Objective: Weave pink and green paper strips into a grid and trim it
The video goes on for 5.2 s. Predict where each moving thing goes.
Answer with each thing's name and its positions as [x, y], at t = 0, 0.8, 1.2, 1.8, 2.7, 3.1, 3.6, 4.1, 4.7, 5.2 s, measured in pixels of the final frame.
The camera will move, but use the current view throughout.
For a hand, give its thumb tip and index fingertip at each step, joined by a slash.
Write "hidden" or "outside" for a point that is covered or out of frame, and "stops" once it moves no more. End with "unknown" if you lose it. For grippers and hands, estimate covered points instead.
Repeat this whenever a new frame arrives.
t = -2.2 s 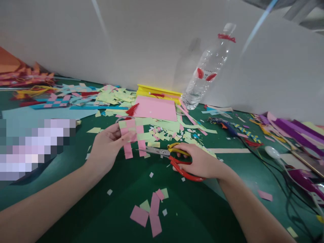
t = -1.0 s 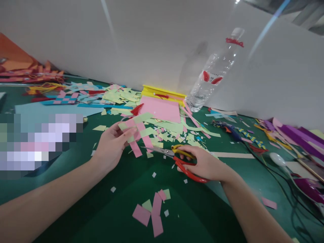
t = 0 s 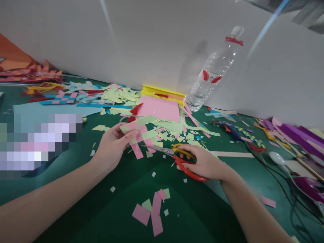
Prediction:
red and yellow scissors: [175, 154] [175, 155] [173, 158] [171, 161] [192, 131] [187, 132] [191, 133] [185, 141] [181, 147] [181, 147]
pink and green woven paper grid: [137, 132] [135, 129] [139, 133] [143, 136] [144, 144] [146, 153] [146, 152] [139, 137] stops
left hand: [139, 130]/[135, 128] [136, 128]/[131, 123] [140, 131]/[136, 127] [144, 136]/[141, 132] [146, 136]/[147, 137] [144, 135]/[147, 133] [148, 144]/[148, 132] [133, 129]/[130, 124] [134, 129]/[131, 126] [134, 130]/[131, 127]
right hand: [179, 163]/[174, 149] [180, 166]/[175, 150] [178, 169]/[173, 153] [179, 171]/[173, 157] [189, 140]/[191, 132] [188, 141]/[191, 133] [185, 141]/[191, 132] [182, 153]/[180, 140] [181, 160]/[176, 149] [181, 160]/[176, 153]

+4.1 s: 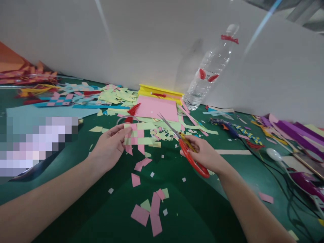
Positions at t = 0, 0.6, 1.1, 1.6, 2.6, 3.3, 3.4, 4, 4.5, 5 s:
red and yellow scissors: [183, 140] [179, 146] [179, 146] [179, 147] [181, 141] [182, 134] [182, 134] [183, 131] [181, 136] [182, 137]
pink and green woven paper grid: [136, 137] [137, 137] [137, 138] [137, 139] [136, 139] [145, 147] [146, 148] [148, 155] [148, 165] [150, 169]
left hand: [130, 130]/[127, 124] [131, 130]/[128, 126] [131, 130]/[128, 127] [131, 131]/[129, 128] [132, 131]/[131, 127] [139, 138]/[144, 131] [139, 137]/[144, 129] [145, 142]/[150, 134] [151, 153]/[154, 144] [152, 157]/[156, 147]
right hand: [180, 153]/[178, 139] [179, 159]/[174, 149] [180, 160]/[174, 152] [180, 159]/[176, 154] [179, 151]/[175, 145] [180, 143]/[181, 134] [180, 142]/[182, 134] [182, 141]/[188, 131] [181, 142]/[186, 134] [184, 138]/[190, 132]

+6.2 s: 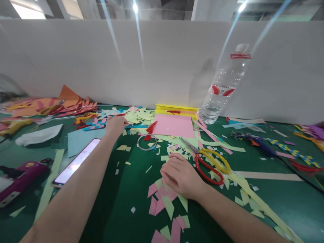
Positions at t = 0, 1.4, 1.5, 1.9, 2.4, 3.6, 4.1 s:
right hand: [164, 171]/[162, 175] [167, 169]/[165, 173] [167, 169]/[165, 173] [168, 168]/[165, 173] [167, 169]/[165, 173] [176, 157]/[174, 155] [175, 157]/[172, 157]

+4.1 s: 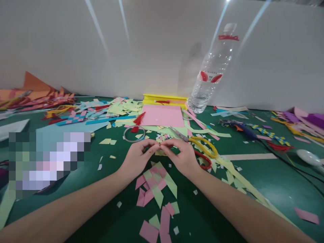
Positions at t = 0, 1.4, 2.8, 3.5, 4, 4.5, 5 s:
tiny craft sticker: [160, 144] [160, 148] [160, 151] stops
right hand: [163, 147]/[160, 147] [161, 151]/[158, 150] [161, 153]/[159, 152] stops

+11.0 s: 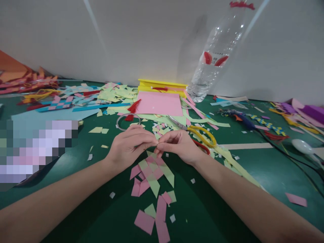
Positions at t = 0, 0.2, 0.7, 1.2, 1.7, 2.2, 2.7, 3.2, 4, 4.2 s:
right hand: [160, 147]/[158, 147] [159, 145]/[157, 145] [159, 142]/[157, 144] [157, 140]/[156, 143] stops

